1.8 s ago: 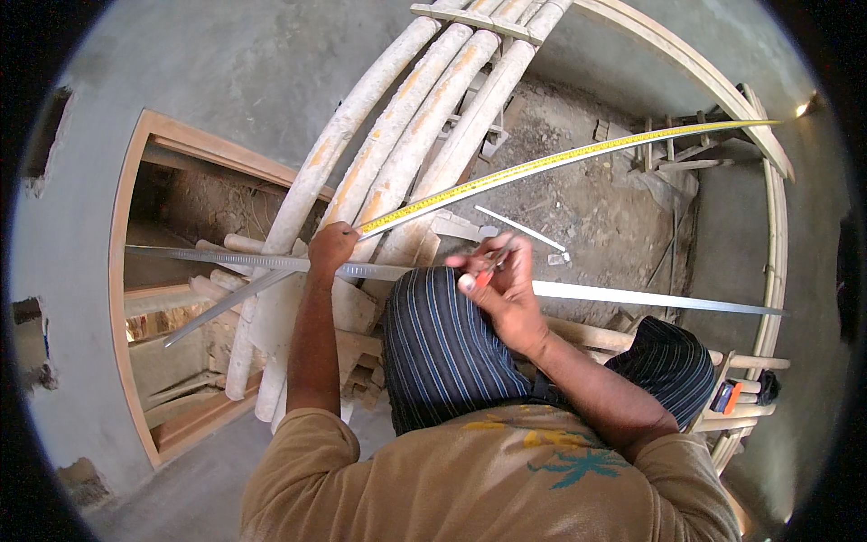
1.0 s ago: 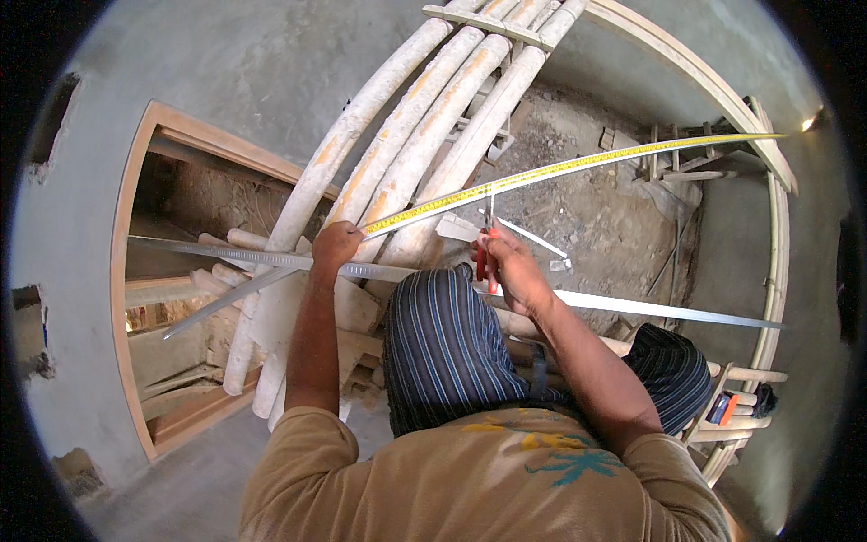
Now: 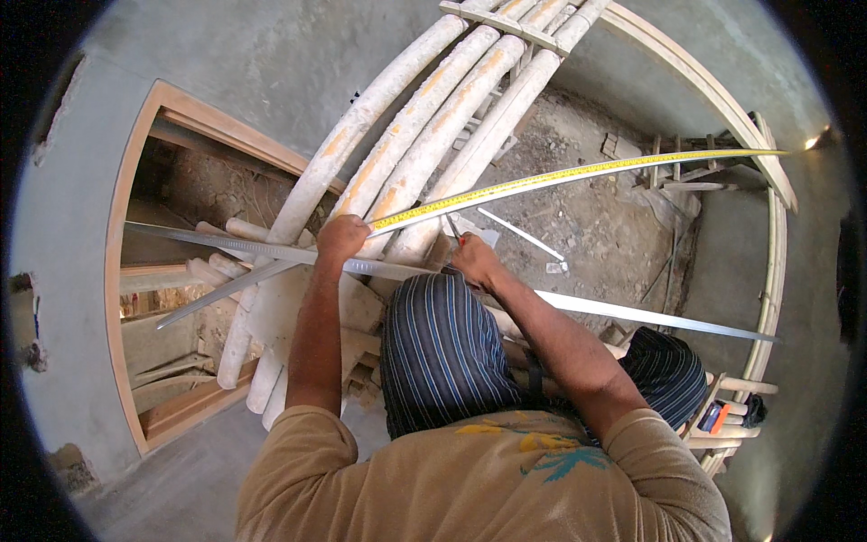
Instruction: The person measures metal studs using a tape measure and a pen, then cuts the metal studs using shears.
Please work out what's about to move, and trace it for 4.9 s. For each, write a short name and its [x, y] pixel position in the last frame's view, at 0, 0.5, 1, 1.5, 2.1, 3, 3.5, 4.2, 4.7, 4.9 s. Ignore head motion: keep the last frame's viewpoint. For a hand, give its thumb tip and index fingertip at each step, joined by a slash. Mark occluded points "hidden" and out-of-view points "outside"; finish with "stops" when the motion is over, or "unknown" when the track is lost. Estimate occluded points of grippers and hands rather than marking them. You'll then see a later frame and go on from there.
tape measure with yellow blade: [378, 225] [382, 224] [376, 229] [346, 240] [363, 240] [372, 246] [372, 237] [372, 235] [370, 250] [361, 257]
red-handled shears: [458, 237] [457, 235] [447, 235] [482, 230] [543, 211] [563, 218] [562, 235] [573, 229] stops
long metal stud: [461, 206] [467, 205] [471, 211] [489, 203] [671, 202] [664, 197] [593, 188] [542, 198] [534, 206] [481, 224]
left hand: [369, 230]/[363, 231] [375, 226]/[367, 228] [367, 232]/[358, 234] [348, 233]/[341, 236] [385, 227]/[381, 233] [392, 226]/[388, 238] [384, 225]/[371, 228] [386, 217]/[375, 222] [385, 238]/[376, 238] [376, 239]/[371, 243]
right hand: [452, 257]/[459, 249] [447, 251]/[452, 253] [435, 252]/[447, 248] [474, 250]/[477, 254] [531, 215]/[527, 215] [554, 213]/[551, 213] [563, 221]/[559, 219] [570, 220]/[565, 221] stops

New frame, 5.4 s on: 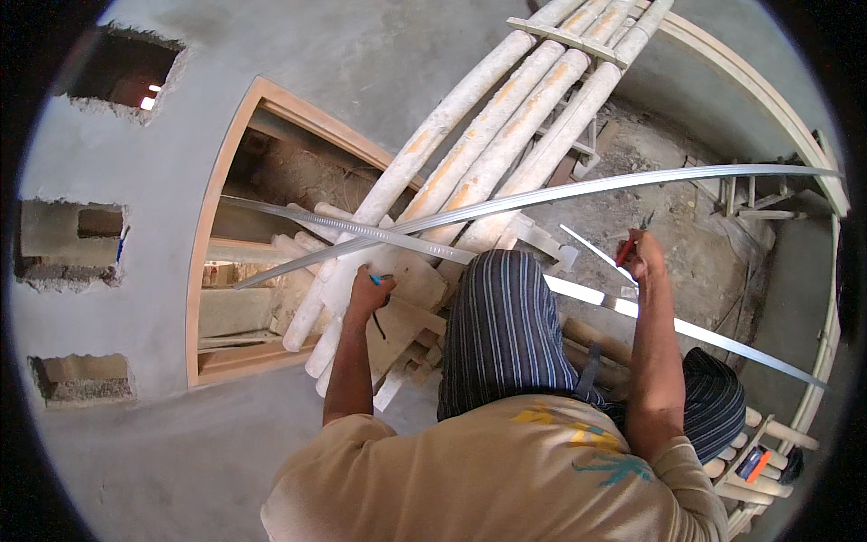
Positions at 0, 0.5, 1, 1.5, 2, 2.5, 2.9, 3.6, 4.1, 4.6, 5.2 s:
red-handled shears: [633, 241] [628, 241] [610, 221] [569, 233] [538, 255] hidden hidden hidden [546, 281] [552, 285] [555, 225]
long metal stud: [504, 203] [504, 203] [527, 195] [538, 187] [499, 197] [484, 201] [458, 205] [432, 139] [469, 123] [533, 139] [560, 178]
left hand: [394, 279]/[375, 267] [416, 265]/[399, 252] [488, 219]/[487, 196] [498, 209]/[493, 195] [508, 212]/[501, 198] [506, 216]/[502, 194] [444, 229]/[439, 209] [424, 147]/[425, 144] [420, 155]/[415, 143] [423, 189]/[423, 175] [418, 223]/[419, 209]
right hand: [633, 228]/[629, 234] [624, 229]/[623, 237] [591, 225]/[598, 231] [560, 238]/[564, 247] [540, 279]/[538, 251] [544, 297]/[535, 285] [553, 300]/[549, 291] [540, 310]/[536, 293] [555, 289]/[547, 273] [561, 293]/[553, 277] [541, 242]/[540, 223]

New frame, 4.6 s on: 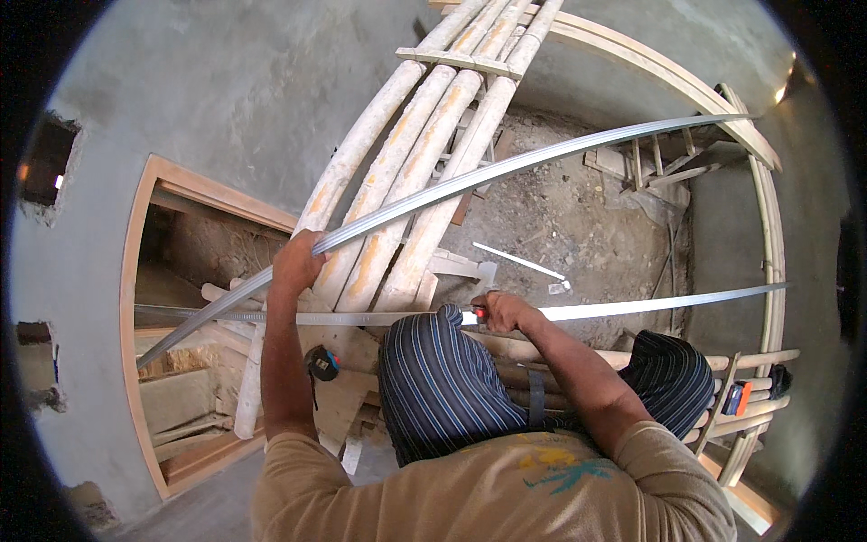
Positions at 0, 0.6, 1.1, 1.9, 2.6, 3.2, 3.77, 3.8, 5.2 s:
red-handled shears: [478, 313] [468, 259] [460, 252] [450, 242] [450, 239] [447, 240] [446, 244] [446, 244] [452, 235]
long metal stud: [433, 194] [440, 222] [453, 210] [451, 191] [452, 197] [451, 196] [449, 196] [448, 197] [450, 183]
left hand: [327, 256]/[324, 241] [331, 293]/[328, 278] [426, 255]/[414, 218] [424, 225]/[411, 209] [421, 228]/[411, 213] unknown
right hand: [489, 319]/[477, 305] [458, 280]/[452, 260] [452, 276]/[445, 242] [442, 255]/[445, 253] [444, 256]/[448, 251] [442, 256]/[446, 259] [443, 261]/[445, 261] [443, 262]/[445, 261] [454, 255]/[454, 248]

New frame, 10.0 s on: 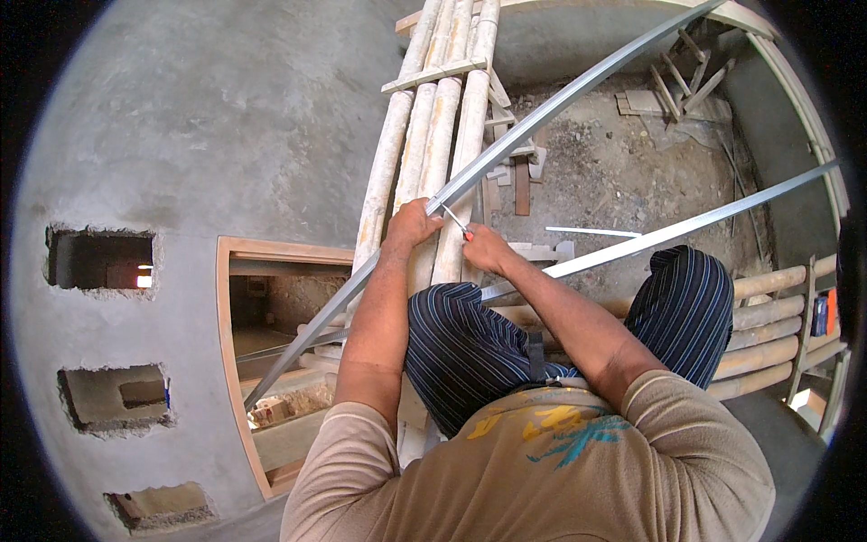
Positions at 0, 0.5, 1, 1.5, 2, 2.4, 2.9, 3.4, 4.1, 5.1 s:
long metal stud: [455, 187] [455, 188] [458, 187] [462, 183] [451, 171] [456, 185] [454, 187] [454, 189] [463, 198] [472, 192]
left hand: [439, 222]/[432, 213] [439, 224]/[431, 215] [442, 225]/[437, 218] [441, 217]/[431, 209] [428, 211]/[411, 200] [440, 222]/[432, 212] [439, 224]/[430, 215] [436, 226]/[431, 218] [442, 246]/[440, 239] [455, 243]/[451, 235]
right hand: [467, 244]/[469, 239] [467, 243]/[467, 240] [466, 240]/[470, 240] [486, 245]/[486, 244] [479, 239]/[482, 237] [472, 244]/[469, 239] [467, 247]/[467, 239] [461, 244]/[467, 243] [465, 252]/[466, 242] [467, 248]/[476, 237]

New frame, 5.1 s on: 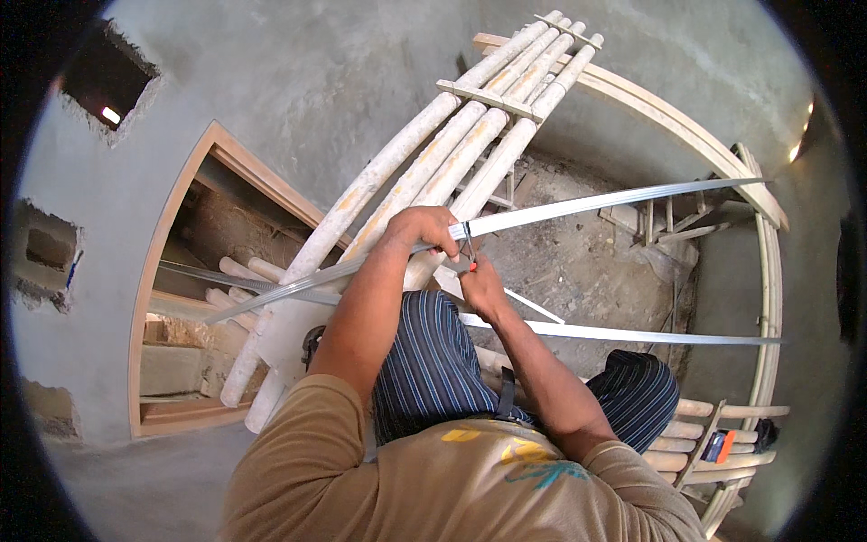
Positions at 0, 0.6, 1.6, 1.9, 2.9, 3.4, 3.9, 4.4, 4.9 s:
red-handled shears: [471, 257] [517, 282] [536, 320] [539, 320] [598, 329] [616, 283] stops
long metal stud: [490, 224] [549, 241] [587, 269] [590, 269] [613, 243] [627, 252] [627, 255] [624, 248] [619, 260]
metal stud offcut: hidden hidden hidden hidden [433, 324] [433, 324] [421, 335] [475, 225] [366, 249]
left hand: [451, 259]/[448, 250] [495, 285]/[487, 266] [600, 240]/[600, 285] [603, 238]/[606, 277] [578, 243]/[570, 275] [553, 264]/[515, 264] [489, 344]/[470, 328] [501, 234]/[501, 223] [527, 275]/[527, 257]
right hand: [460, 269]/[468, 264] [501, 294]/[507, 284] [516, 338]/[531, 339] [512, 334]/[530, 339] [575, 329]/[567, 330] [596, 265]/[601, 274] [597, 267]/[598, 275] [605, 257]/[609, 266] [610, 261]/[606, 267]

